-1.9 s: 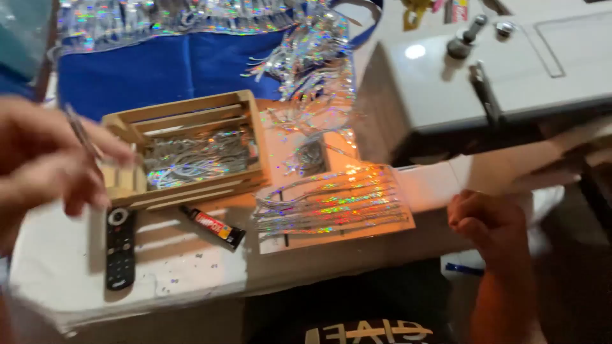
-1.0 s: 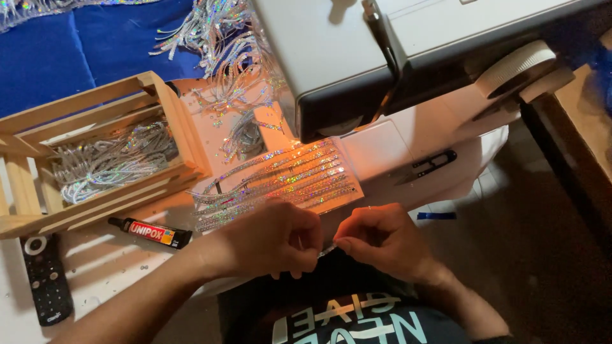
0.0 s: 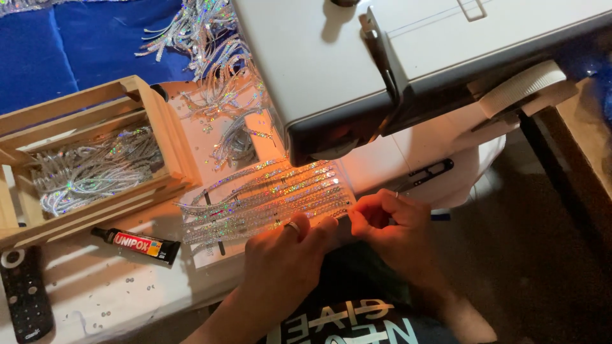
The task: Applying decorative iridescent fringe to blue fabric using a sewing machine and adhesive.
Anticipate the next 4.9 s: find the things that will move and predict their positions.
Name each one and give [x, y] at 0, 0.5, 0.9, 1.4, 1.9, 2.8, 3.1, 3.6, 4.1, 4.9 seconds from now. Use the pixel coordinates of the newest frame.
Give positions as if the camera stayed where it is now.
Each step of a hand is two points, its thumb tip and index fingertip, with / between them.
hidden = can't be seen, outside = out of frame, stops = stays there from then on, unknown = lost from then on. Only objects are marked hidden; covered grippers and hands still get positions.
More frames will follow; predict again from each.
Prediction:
iridescent silver sequin strand: hidden hidden hidden hidden hidden [267, 234] [265, 232] [267, 233] [269, 232] [235, 242]
left hand: [315, 239]/[326, 226] [318, 234]/[331, 216] [315, 231]/[331, 216] [312, 230]/[331, 216] [308, 231]/[330, 218] [221, 250]/[223, 244] [180, 260]/[184, 255] [165, 265]/[158, 248] [240, 246]/[235, 243] [339, 243]/[328, 216]
right hand: [354, 216]/[356, 219] [350, 216]/[353, 216] [348, 216]/[357, 220] [357, 224]/[346, 211] [352, 225]/[343, 210] [351, 227]/[340, 210] [352, 227]/[340, 210] [362, 223]/[348, 212] [368, 220]/[353, 211] [362, 222]/[350, 212]

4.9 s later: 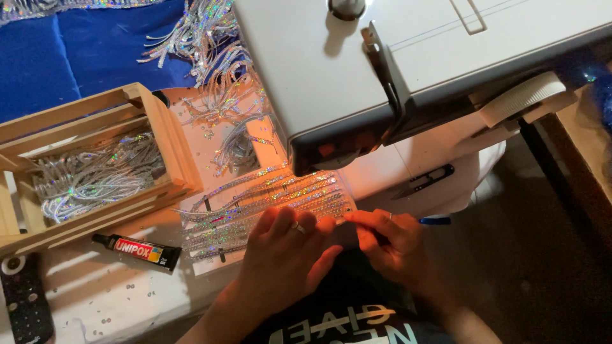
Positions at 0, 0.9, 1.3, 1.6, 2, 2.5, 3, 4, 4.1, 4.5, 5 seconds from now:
iridescent silver sequin strand: [234, 249] [236, 250] [237, 250] [237, 250] [237, 249] [217, 253] [233, 250] [229, 251] [230, 251] [234, 250] [235, 249]
left hand: [339, 249]/[327, 223] [341, 227]/[336, 217] [340, 226]/[336, 215] [338, 229]/[334, 220] [339, 228]/[334, 218] [310, 234]/[303, 232] [329, 246]/[334, 223] [319, 227]/[316, 232] [326, 229]/[323, 228] [334, 224]/[327, 225] [337, 220]/[329, 224]
right hand: [362, 228]/[350, 218] [362, 229]/[348, 218] [361, 228]/[349, 216] [361, 233]/[348, 215] [362, 239]/[347, 216] [364, 240]/[346, 218] [364, 233]/[349, 219] [407, 220]/[402, 230] [373, 222]/[373, 212] [349, 219]/[359, 217] [356, 215]/[361, 221]

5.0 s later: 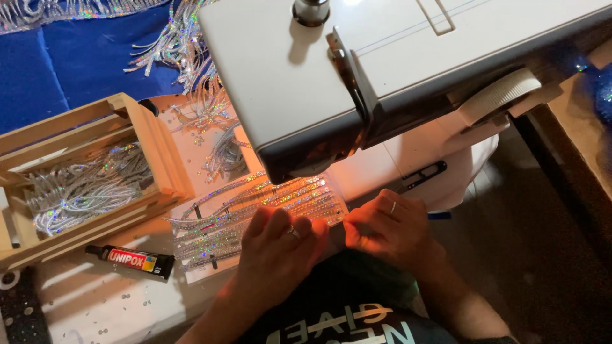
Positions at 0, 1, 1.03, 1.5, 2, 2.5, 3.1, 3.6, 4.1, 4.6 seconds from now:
left hand: [327, 222]/[318, 227] [325, 228]/[326, 223] [323, 229]/[327, 223] [317, 229]/[327, 221] [327, 232]/[328, 224] [329, 234]/[331, 221] [323, 233]/[334, 220] [326, 231]/[338, 216] [332, 227]/[337, 222] [329, 229]/[334, 224]
right hand: [347, 216]/[352, 222] [341, 217]/[359, 228] [341, 217]/[359, 228] [339, 218]/[363, 228] [354, 207]/[348, 202] [339, 219]/[338, 210] [348, 214]/[346, 210] [357, 215]/[354, 208] [385, 210]/[382, 205] [353, 232]/[351, 213]

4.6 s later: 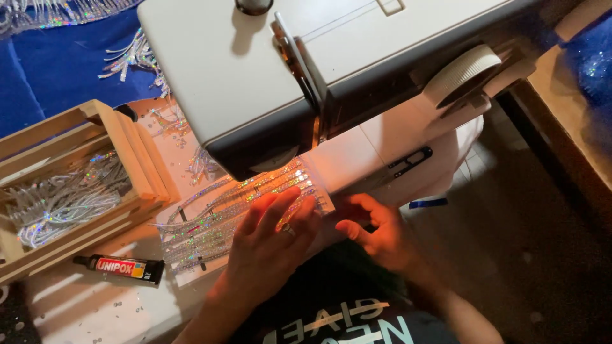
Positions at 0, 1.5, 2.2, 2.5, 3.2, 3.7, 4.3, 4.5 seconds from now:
right hand: [339, 224]/[337, 205] [354, 212]/[351, 212] [333, 219]/[336, 223] [333, 221]/[336, 218] [330, 229]/[329, 219] [326, 234]/[327, 222] stops

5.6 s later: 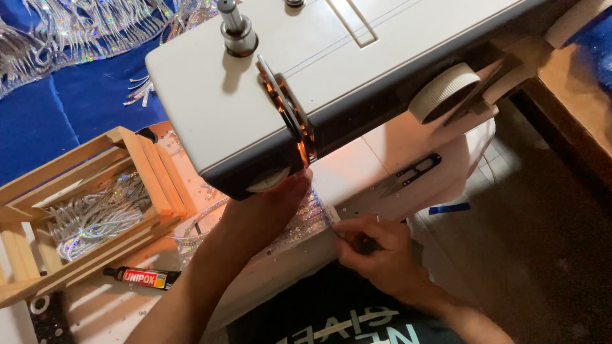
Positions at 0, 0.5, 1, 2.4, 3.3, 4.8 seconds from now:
narrow translucent ribbon: [321, 207] [322, 202] [299, 192] [299, 196] hidden [322, 212]
left hand: [279, 181]/[283, 172] [301, 181]/[292, 193] [276, 207]/[280, 199] [270, 203]/[267, 210] [295, 217]/[275, 207] [304, 184]/[296, 193]
right hand: [336, 240]/[335, 228] [336, 239]/[339, 222] [312, 189]/[322, 182] [307, 183]/[322, 187] [302, 184]/[319, 188] [326, 236]/[336, 228]

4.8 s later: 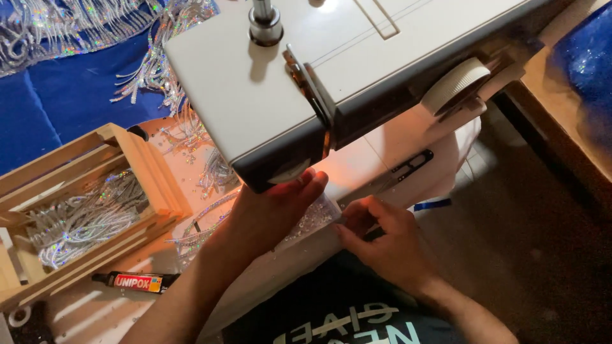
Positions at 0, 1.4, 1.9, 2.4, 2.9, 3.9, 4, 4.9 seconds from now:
narrow translucent ribbon: [331, 207] [330, 207] [327, 208] [325, 206] [326, 202] [320, 197] [321, 198] [326, 190]
left hand: [313, 180]/[306, 189] [293, 187]/[299, 197] [307, 194]/[301, 194] [303, 201]/[310, 188] [308, 221]/[324, 203] [334, 233]/[334, 216] [337, 230]/[334, 217] [338, 231]/[338, 222]
right hand: [336, 230]/[345, 222] [343, 232]/[344, 228] [342, 229]/[341, 228] [340, 230]/[333, 223] [340, 236]/[333, 222] [331, 238]/[343, 243] [335, 242]/[343, 248] [354, 218]/[348, 211]

